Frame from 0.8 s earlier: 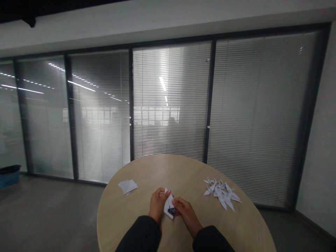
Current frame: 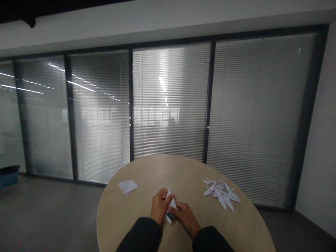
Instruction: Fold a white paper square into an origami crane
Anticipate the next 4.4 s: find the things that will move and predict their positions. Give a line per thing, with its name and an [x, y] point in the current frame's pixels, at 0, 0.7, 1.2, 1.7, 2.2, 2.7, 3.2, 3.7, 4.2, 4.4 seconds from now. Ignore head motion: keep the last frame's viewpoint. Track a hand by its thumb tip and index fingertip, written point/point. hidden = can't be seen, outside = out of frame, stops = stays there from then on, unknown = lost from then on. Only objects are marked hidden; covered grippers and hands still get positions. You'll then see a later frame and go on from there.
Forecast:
white paper square with dark print: [171, 206] [171, 209] [170, 210] [169, 210] [170, 212] [169, 212] [171, 214] stops
left hand: [174, 194]/[171, 197] [173, 192]/[172, 196] [170, 189]/[170, 195] [168, 187]/[170, 194] [172, 190]/[173, 198] [171, 190]/[172, 198] [175, 195]/[175, 201] stops

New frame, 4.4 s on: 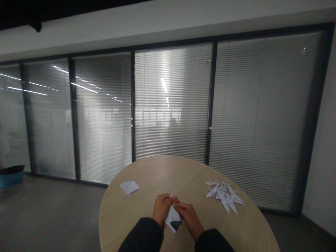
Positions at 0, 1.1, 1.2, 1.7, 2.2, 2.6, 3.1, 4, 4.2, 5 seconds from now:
white paper square with dark print: [173, 216] [171, 209] [171, 209] [170, 208] [171, 207] [173, 202] [173, 201] [172, 200] [173, 201] [175, 197]
left hand: [177, 196]/[177, 201] [174, 194]/[175, 199] [174, 194]/[174, 199] [173, 193]/[173, 196] [171, 191]/[174, 196] [176, 196]/[177, 200] [175, 197]/[176, 204] [173, 194]/[176, 201] [176, 197]/[177, 200] [171, 194]/[171, 189]
right hand: [173, 204]/[174, 213] [173, 203]/[174, 214] [173, 203]/[175, 215] [173, 204]/[173, 212] [175, 203]/[175, 212] [178, 199]/[179, 209] [177, 200]/[176, 207] [179, 201]/[176, 198] [181, 198]/[177, 199] [183, 198]/[181, 198]

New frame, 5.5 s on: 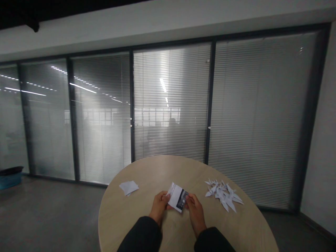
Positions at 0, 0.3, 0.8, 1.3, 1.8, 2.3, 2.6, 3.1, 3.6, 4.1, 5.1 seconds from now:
white paper square with dark print: [177, 198] [177, 198] [175, 197] [176, 205] [180, 201] [180, 201] [180, 202] [179, 203] [179, 206] [178, 209] [176, 208]
right hand: [185, 195]/[184, 196] [186, 195]/[185, 196] [180, 199]/[181, 197] [177, 200]/[178, 197] [182, 196]/[182, 196] [181, 197]/[182, 196] [180, 199]/[181, 196] [179, 200]/[180, 195] [179, 198]/[178, 195] [177, 200]/[176, 198] [177, 201]/[176, 198]

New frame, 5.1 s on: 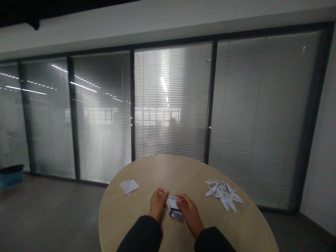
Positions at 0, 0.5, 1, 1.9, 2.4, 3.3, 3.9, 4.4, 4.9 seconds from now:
left hand: [171, 191]/[167, 194] [178, 200]/[177, 203] [177, 198]/[174, 202] [175, 196]/[172, 198] [174, 193]/[172, 198] [176, 199]/[175, 199] [176, 198]/[175, 203] [173, 194]/[174, 199] [173, 194]/[173, 198]

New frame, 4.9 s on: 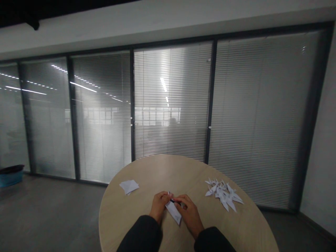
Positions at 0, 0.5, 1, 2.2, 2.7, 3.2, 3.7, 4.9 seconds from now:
white paper square with dark print: [174, 209] [177, 208] [177, 211] [173, 203] [177, 194] [176, 197] [175, 195] [176, 191]
left hand: [173, 194]/[173, 198] [175, 197]/[173, 196] [177, 201]/[176, 200] [171, 192]/[168, 194] [173, 195]/[171, 190] [173, 200]/[173, 193] [172, 197]/[169, 188] [174, 196]/[173, 191]
right hand: [175, 203]/[172, 199] [179, 198]/[178, 200] [178, 199]/[179, 200] [175, 205]/[173, 196] [180, 197]/[179, 191] [178, 199]/[177, 194] [179, 200]/[177, 193] [182, 196]/[180, 192]

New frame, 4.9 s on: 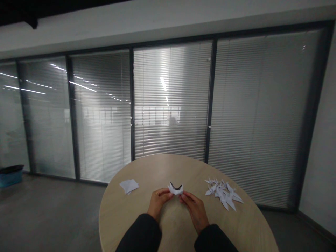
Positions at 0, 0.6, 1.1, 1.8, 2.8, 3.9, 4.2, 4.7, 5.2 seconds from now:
white paper square with dark print: [176, 190] [175, 191] [175, 192] [175, 194] [175, 197] [176, 196] [175, 196] [175, 200] [174, 202]
left hand: [174, 195]/[173, 191] [173, 195]/[172, 194] [172, 193]/[172, 194] [174, 195]/[173, 196] [173, 193]/[171, 194] [175, 196]/[176, 196] [174, 195]/[172, 195] [175, 196]/[172, 198] [174, 196]/[171, 200]
right hand: [182, 195]/[180, 191] [182, 195]/[180, 193] [182, 195]/[180, 194] [180, 197]/[178, 196] [178, 197]/[178, 199] [180, 196]/[178, 196] [179, 196]/[178, 199] stops

